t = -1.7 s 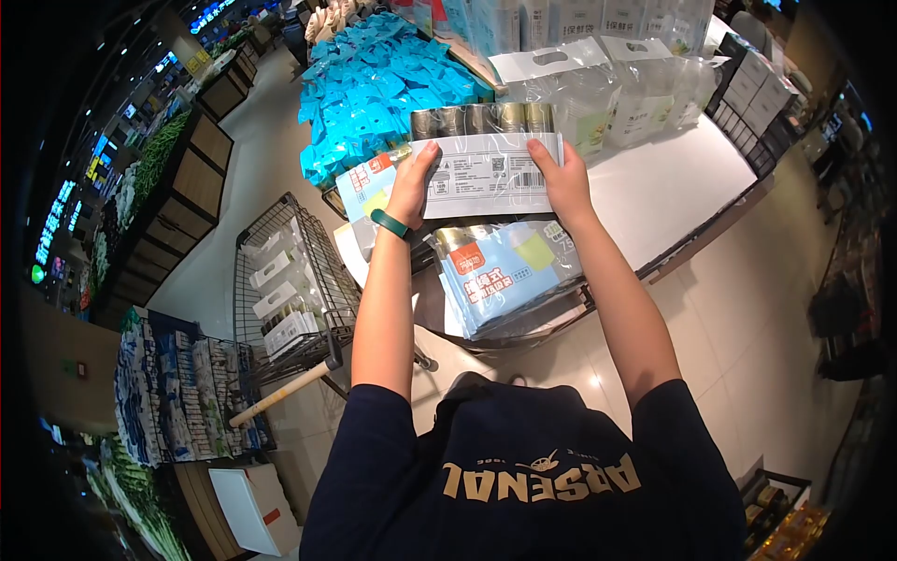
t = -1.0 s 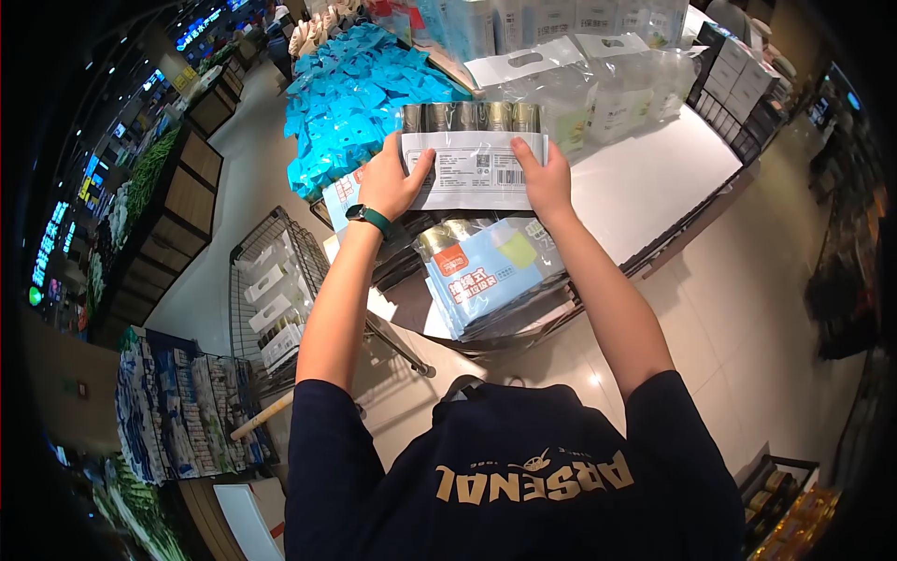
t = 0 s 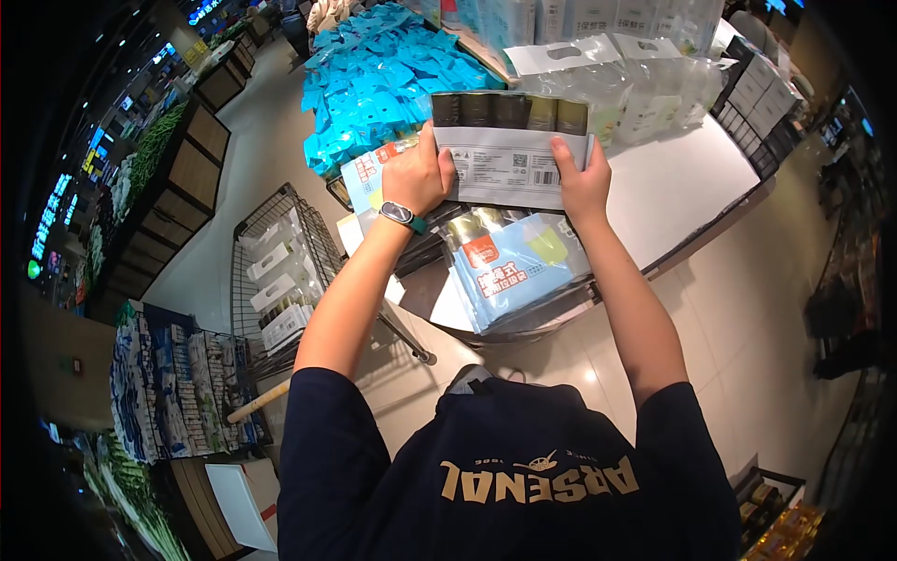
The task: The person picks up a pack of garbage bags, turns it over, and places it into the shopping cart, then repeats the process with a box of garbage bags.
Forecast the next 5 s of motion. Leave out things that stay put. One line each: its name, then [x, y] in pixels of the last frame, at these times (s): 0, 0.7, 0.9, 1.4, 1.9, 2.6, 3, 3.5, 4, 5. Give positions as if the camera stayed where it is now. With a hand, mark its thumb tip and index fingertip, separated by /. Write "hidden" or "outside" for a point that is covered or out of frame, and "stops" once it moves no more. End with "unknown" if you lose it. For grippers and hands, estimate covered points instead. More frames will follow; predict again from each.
pack of garbage bag rolls with white label: [510, 149] [505, 147] [498, 146] [498, 151] [497, 150] [507, 144] [356, 270] [252, 332] [301, 299] [391, 310]
left hand: [445, 151]/[429, 120] [447, 151]/[430, 121] [450, 150]/[428, 119] [455, 153]/[434, 123] [458, 152]/[437, 129] [457, 151]/[430, 118] [333, 301]/[344, 264] [231, 343]/[230, 335] [288, 303]/[278, 296] [304, 397]/[308, 390]
right hand: [556, 140]/[565, 141] [553, 140]/[567, 141] [549, 133]/[566, 134] [553, 141]/[571, 154] [551, 141]/[566, 153] [564, 137]/[572, 140] [375, 235]/[397, 211] [274, 319]/[286, 309] [297, 326]/[305, 324] [294, 356]/[308, 360]

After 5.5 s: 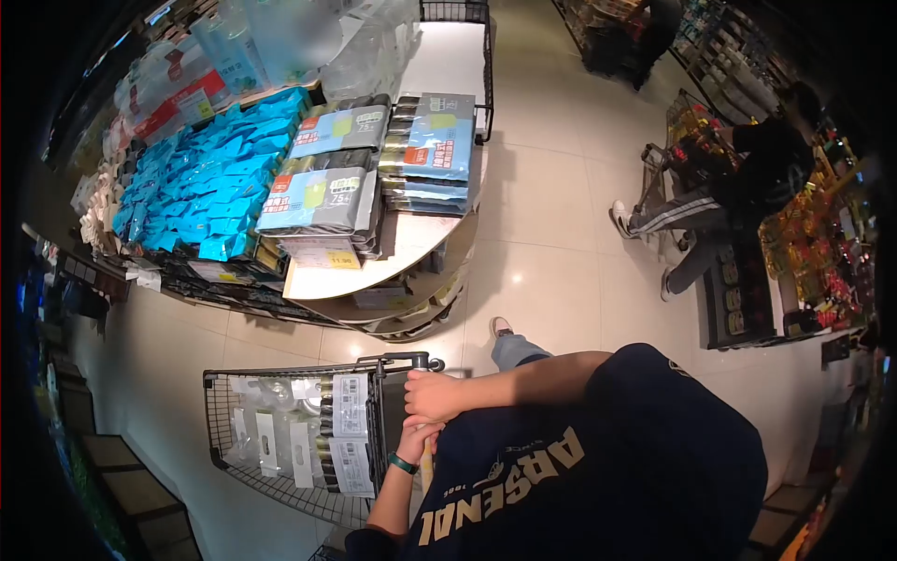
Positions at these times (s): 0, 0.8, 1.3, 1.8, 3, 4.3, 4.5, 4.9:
wire shopping cart: [311, 435] [383, 411] [419, 378] [438, 351] [458, 339] [519, 286] [523, 287] [528, 276]
left hand: [440, 422]/[443, 425] [521, 365]/[513, 364] [564, 315]/[562, 313] [580, 279]/[575, 279] [576, 259]/[563, 266] [584, 157]/[575, 168] [585, 158]/[576, 173] [620, 207]/[624, 210]
right hand: [410, 425]/[423, 410] [522, 363]/[516, 352] [553, 300]/[549, 298] [568, 270]/[564, 269] [566, 240]/[563, 244] [573, 160]/[566, 158] [580, 158]/[568, 159] [580, 155]/[567, 159]

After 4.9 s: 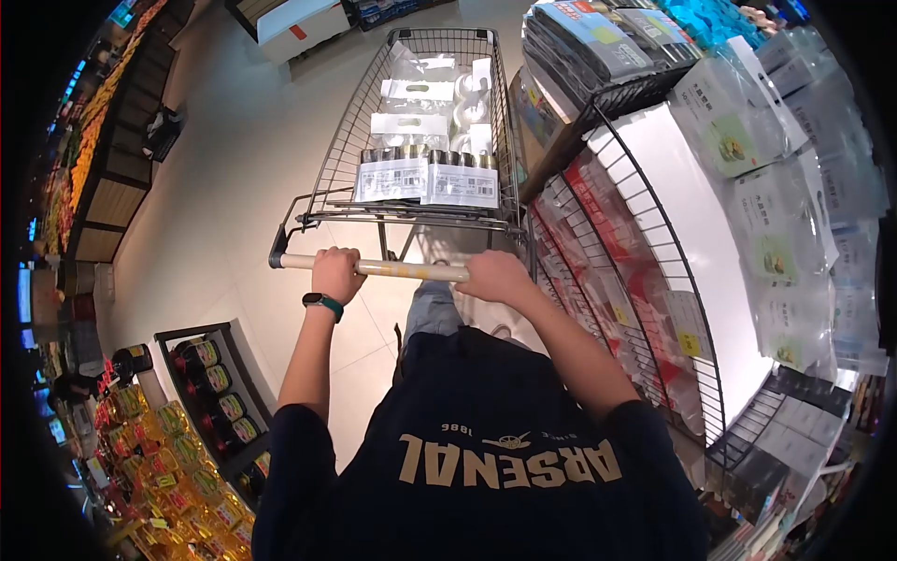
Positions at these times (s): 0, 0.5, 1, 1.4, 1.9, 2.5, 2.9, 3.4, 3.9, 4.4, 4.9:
wire shopping cart: [428, 140] [439, 184] [436, 242] [447, 292] [513, 333] [560, 390] [557, 433] [554, 469] [587, 490] [600, 483] [600, 483]
left hand: [362, 269]/[354, 269] [401, 308]/[390, 306] [439, 363]/[418, 363] [458, 411]/[441, 387] [479, 447]/[459, 416] [522, 467]/[505, 460] [540, 483]/[532, 472] [546, 501]/[538, 493] [604, 498]/[608, 480] [643, 495]/[643, 483] [734, 500]/[750, 484]
right hand: [463, 291]/[476, 280] [511, 313]/[520, 295] [532, 352]/[542, 336] [536, 390]/[546, 376] [555, 419]/[557, 410] [595, 443]/[593, 435] [604, 449]/[606, 442] [606, 471]/[611, 465] [625, 493]/[626, 486] [735, 519]/[757, 521] [730, 520]/[757, 515]

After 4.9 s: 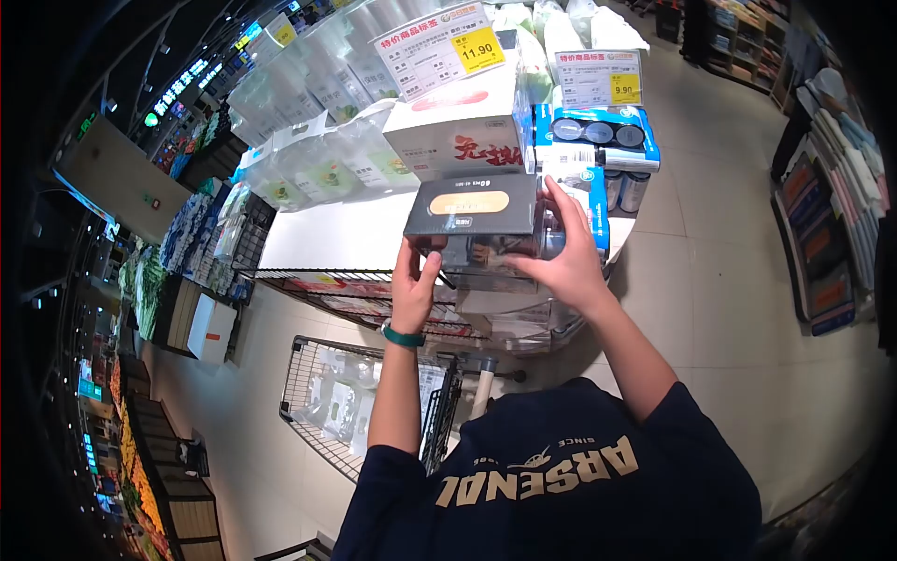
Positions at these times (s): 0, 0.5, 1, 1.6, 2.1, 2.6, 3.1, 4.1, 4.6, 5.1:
black garbage bag box with orange oval: [474, 222] [482, 345] [494, 355] [489, 354] stops
left hand: [438, 254]/[428, 225] [438, 361]/[429, 320] [460, 369]/[450, 340] [452, 367]/[445, 338] [449, 366]/[447, 340] [451, 366]/[448, 340] stops
right hand: [513, 256]/[549, 178] [517, 326]/[519, 298] [523, 331]/[517, 317] [516, 331]/[512, 319] [515, 331]/[513, 319] [515, 334]/[523, 300] stops

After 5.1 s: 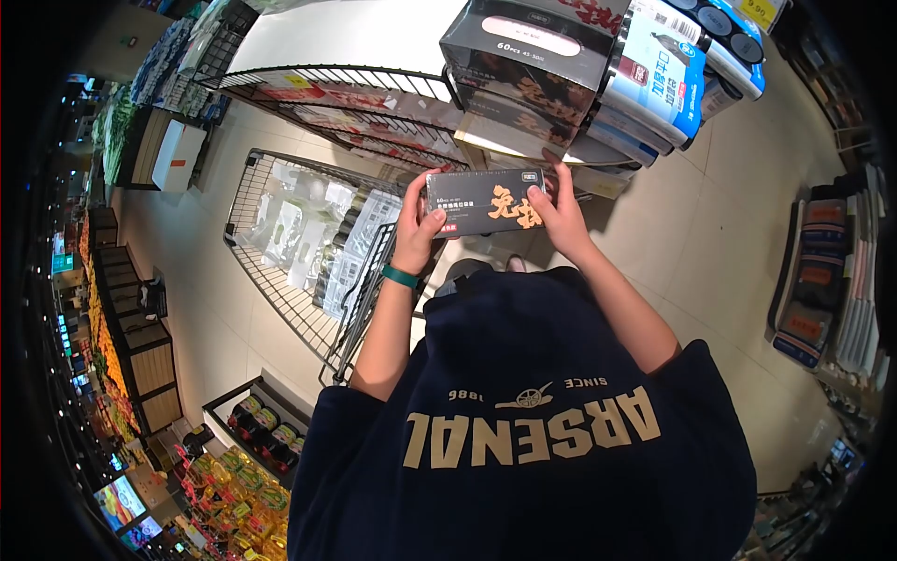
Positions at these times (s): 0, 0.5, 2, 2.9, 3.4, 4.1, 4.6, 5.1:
black garbage bag box with orange oval: [485, 202] [486, 201] [485, 203] [490, 207] [486, 204] [435, 271] [294, 236] [287, 228]
left hand: [444, 210]/[437, 170] [445, 210]/[438, 172] [443, 209]/[437, 172] [449, 209]/[445, 170] [434, 197]/[449, 173] [378, 246]/[413, 223] [271, 249]/[277, 215] [291, 243]/[272, 228]
right hand: [531, 189]/[547, 153] [530, 189]/[547, 152] [529, 191]/[544, 157] [533, 200]/[546, 180] [535, 202]/[549, 191] [303, 262]/[313, 248] [297, 228]/[315, 195] [310, 255]/[314, 245]

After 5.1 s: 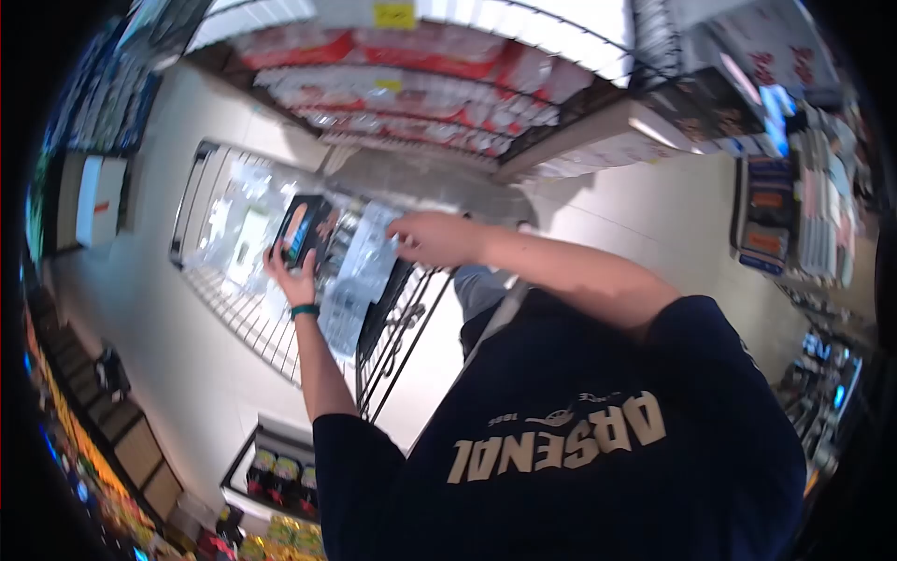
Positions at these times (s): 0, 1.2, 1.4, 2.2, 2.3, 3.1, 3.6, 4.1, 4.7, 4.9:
black garbage bag box with pink oval: [722, 101] [722, 101] [722, 101] [722, 101] [722, 101] [722, 101] [731, 88] [729, 183] [607, 245] [614, 235]
left hand: [312, 252]/[280, 238] [746, 29]/outside [747, 32]/outside [740, 166]/[741, 142] [732, 168]/[733, 147] [626, 173]/[623, 147] [690, 101]/[687, 45] [687, 183]/[667, 111] [568, 248]/[557, 195] [590, 242]/[577, 190]
right hand: [399, 255]/[392, 241] [809, 105]/[815, 82] [795, 86]/[803, 56] [763, 94]/[763, 78] [764, 94]/[761, 77] [770, 126]/[779, 108] [737, 135]/[759, 118] [744, 224]/[775, 202] [661, 217]/[634, 213] [651, 214]/[629, 209]

